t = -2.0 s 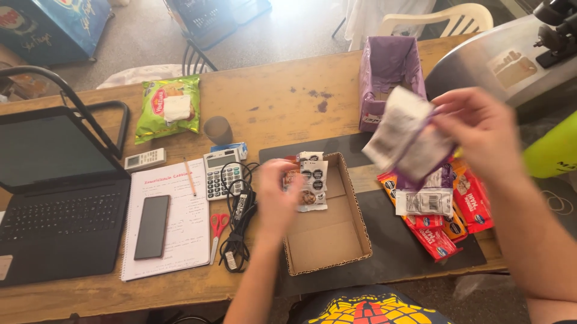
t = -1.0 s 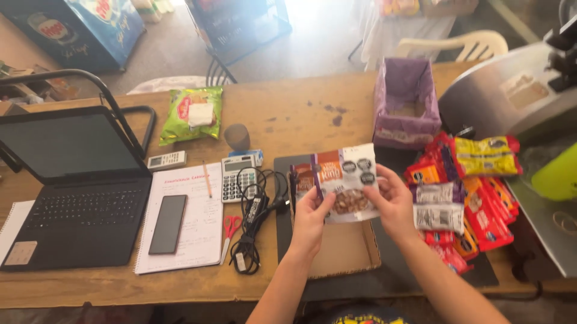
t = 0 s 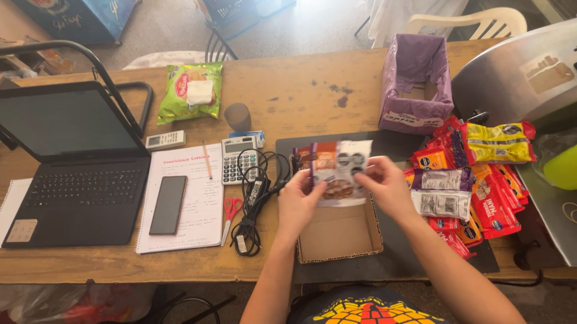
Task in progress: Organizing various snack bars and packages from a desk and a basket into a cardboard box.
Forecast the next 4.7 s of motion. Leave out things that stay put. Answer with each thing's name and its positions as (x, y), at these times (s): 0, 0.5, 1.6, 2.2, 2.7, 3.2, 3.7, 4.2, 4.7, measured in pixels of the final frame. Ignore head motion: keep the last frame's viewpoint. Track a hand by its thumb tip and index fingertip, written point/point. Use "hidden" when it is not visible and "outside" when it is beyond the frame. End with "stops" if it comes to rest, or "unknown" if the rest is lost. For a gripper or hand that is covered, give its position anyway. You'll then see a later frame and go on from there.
white Nut King snack packet: (340, 173) (317, 182) (320, 166) stops
white Nut King snack packet: (442, 193) (442, 193) (443, 181) (387, 197) (408, 173) (361, 179) stops
left hand: (328, 184)/(321, 175) (303, 203)/(283, 171) (385, 205)/(395, 195) (391, 213)/(381, 191) (366, 207)/(364, 191) (337, 165)/(351, 172) (330, 166)/(344, 168) stops
right hand: (353, 179)/(362, 165) (332, 202)/(337, 175) (435, 200)/(432, 194) (403, 191)/(398, 180) (422, 171)/(422, 168) (395, 197)/(395, 187) (399, 192)/(402, 188) (403, 194)/(421, 190) (401, 198)/(422, 195)

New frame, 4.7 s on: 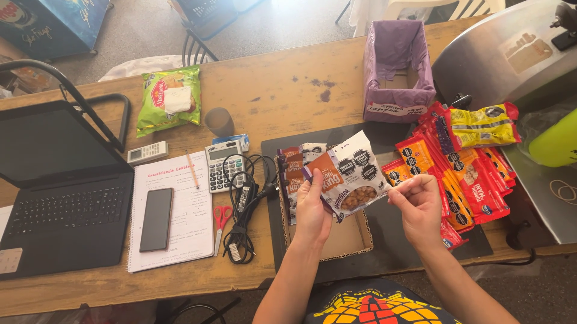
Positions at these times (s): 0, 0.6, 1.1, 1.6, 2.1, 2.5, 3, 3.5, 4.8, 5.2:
white Nut King snack packet: (293, 182) (293, 182) (293, 182) (293, 182) (293, 182) (293, 182) (293, 182) (316, 168) (313, 173) (325, 177)
white Nut King snack packet: (346, 176) (317, 194) (301, 201) (317, 196) (317, 196) (317, 196) (317, 196) (315, 199) (312, 203) (317, 205)
stack of brown and white snack packets: (298, 154) (298, 154) (298, 154) (298, 154) (298, 154) (298, 154) (298, 154) (304, 152) (311, 161) (318, 172)
purple and yellow snack packets: (480, 126) (480, 126) (480, 126) (469, 125) (477, 121) (450, 149) (353, 181) (375, 151) (352, 183) (360, 184)
left hand: (316, 168)/(333, 169) (308, 180)/(308, 178) (293, 186)/(290, 183) (292, 189)/(288, 182) (314, 195)/(308, 183) (360, 205)/(358, 185) (339, 193)/(338, 184) (309, 199)/(298, 168) (319, 188)/(308, 156) (318, 209)/(320, 170)
right hand: (391, 191)/(411, 186) (332, 204)/(330, 184) (321, 206)/(329, 162) (451, 143)/(472, 114) (478, 132)/(476, 129) (473, 127)/(465, 124) (390, 176)/(367, 156) (387, 143)/(385, 125) (367, 168)/(352, 163) (370, 166)/(353, 167)

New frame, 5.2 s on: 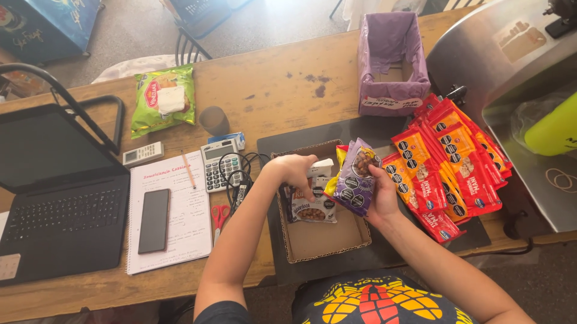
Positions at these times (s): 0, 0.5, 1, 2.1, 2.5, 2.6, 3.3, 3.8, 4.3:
white Nut King snack packet: (313, 200) (313, 188) (308, 172) stops
stack of brown and white snack packets: (314, 167) (311, 158) (299, 150) stops
purple and yellow snack packets: (353, 177) (355, 176) (355, 175) (320, 205) (312, 223) (310, 223) (235, 40) stops
brown cardboard box: (322, 203) (322, 203) (322, 203) (322, 203) (313, 195) (314, 195) (315, 194) (324, 192) (333, 189)
left hand: (314, 204)/(316, 165) (311, 192)/(304, 159) (317, 168)/(323, 156) (295, 203)/(286, 200) (281, 216)/(271, 206) (283, 217)/(274, 204) (273, 220)/(263, 205) (300, 233)/(284, 216) (315, 224)/(309, 210)
right hand: (365, 159)/(347, 161) (372, 161)/(354, 162) (370, 158)/(352, 157) (304, 192)/(297, 189) (297, 223)/(291, 204) (302, 233)/(291, 204) (330, 208)/(321, 176) (358, 223)/(363, 197) (374, 211)/(380, 193)

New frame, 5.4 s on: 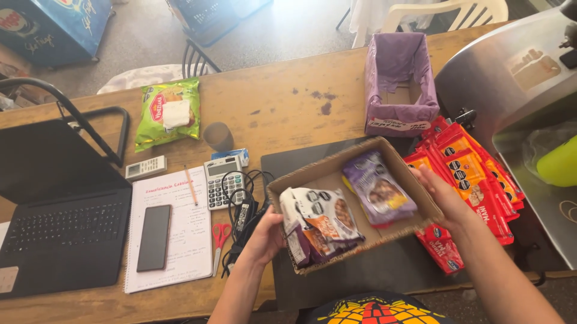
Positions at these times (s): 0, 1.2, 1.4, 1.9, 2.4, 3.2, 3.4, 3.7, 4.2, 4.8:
brown cardboard box: (353, 205) (246, 81) (237, 87) (228, 91) stops
purple-lined box: (400, 85) (400, 85) (400, 85) (400, 85) (400, 82) outside outside outside outside (478, 277)
left hand: (286, 215)/(291, 196) (243, 107)/(222, 123) (232, 111)/(226, 116) (235, 119)/(227, 127) (417, 130)/(415, 105) outside outside outside (536, 300)/(550, 323) (353, 194)/(361, 195)
right hand: (421, 169)/(398, 175) (478, 221)/(462, 211) (478, 222)/(461, 212) (477, 221)/(464, 208) (457, 240)/(444, 229) outside outside outside outside outside

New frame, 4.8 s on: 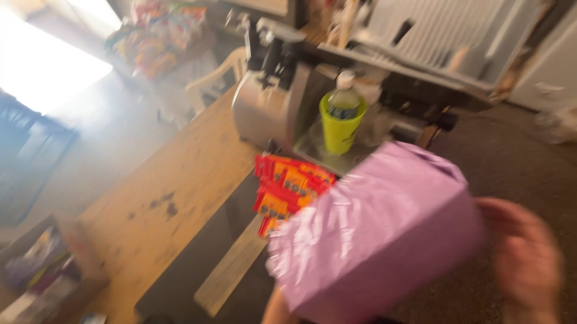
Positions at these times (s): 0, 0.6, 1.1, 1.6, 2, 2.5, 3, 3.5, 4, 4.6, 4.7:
purple-lined box: (374, 234) (203, 278) (209, 272) (170, 288) stops
red and orange turrón bar: (287, 218) (287, 218) (275, 218) (273, 217) (272, 254) (267, 316) (272, 305) (298, 277) (292, 262) (285, 250) (290, 244)
red and orange turrón bar: (296, 245) (296, 245) (296, 245) (296, 245) (291, 244) (284, 244) (304, 249) (299, 277) (293, 264) (281, 253) (269, 246)
left hand: (251, 257)/(259, 251) outside (248, 280)/(250, 301) (219, 290)/(214, 292) (292, 268)/(276, 263) (261, 305)/(270, 314) (267, 294)/(270, 303) (286, 254)/(285, 256) (310, 284)/(286, 269) (269, 276)/(278, 263) (270, 272)/(277, 261)
right hand: (508, 240)/(501, 208) (326, 214)/(328, 200) (284, 228)/(277, 202) (271, 208)/(275, 202) (271, 235)/(264, 233) (282, 258)/(285, 248) (299, 261)/(302, 227) (290, 241)/(291, 230) (291, 219)/(287, 218) (279, 239)/(277, 231) (283, 231)/(283, 222)

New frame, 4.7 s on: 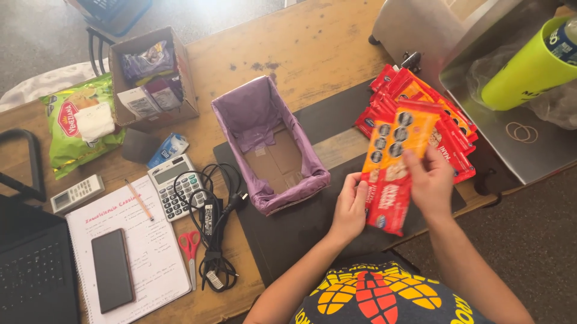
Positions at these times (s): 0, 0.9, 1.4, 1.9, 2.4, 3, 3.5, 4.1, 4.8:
red and orange turrón bar: (402, 167) (406, 166) (382, 183) (330, 140) (238, 103) (230, 105) stops
red and orange turrón bar: (380, 157) (385, 156) (381, 185) (328, 144) (236, 103) stops
red and orange turrón bars: (370, 123) (370, 123) (370, 123) (370, 123) (370, 123) (370, 123) (370, 123) (393, 143) (394, 151)
left hand: (365, 182)/(372, 177) (385, 188)/(381, 175) (365, 227)/(358, 193) (309, 205)/(299, 162) (239, 139)/(214, 111) (235, 140)/(230, 120) (235, 211)/(228, 200) (285, 215)/(281, 207) (301, 224)/(299, 216)
right hand: (405, 151)/(406, 143) (424, 142)/(418, 150) (403, 146)/(416, 121) (347, 108)/(342, 93) (232, 86)/(232, 77) (234, 94)/(230, 53) (380, 123)/(381, 99) (385, 165)/(398, 138) (383, 152)/(398, 136)

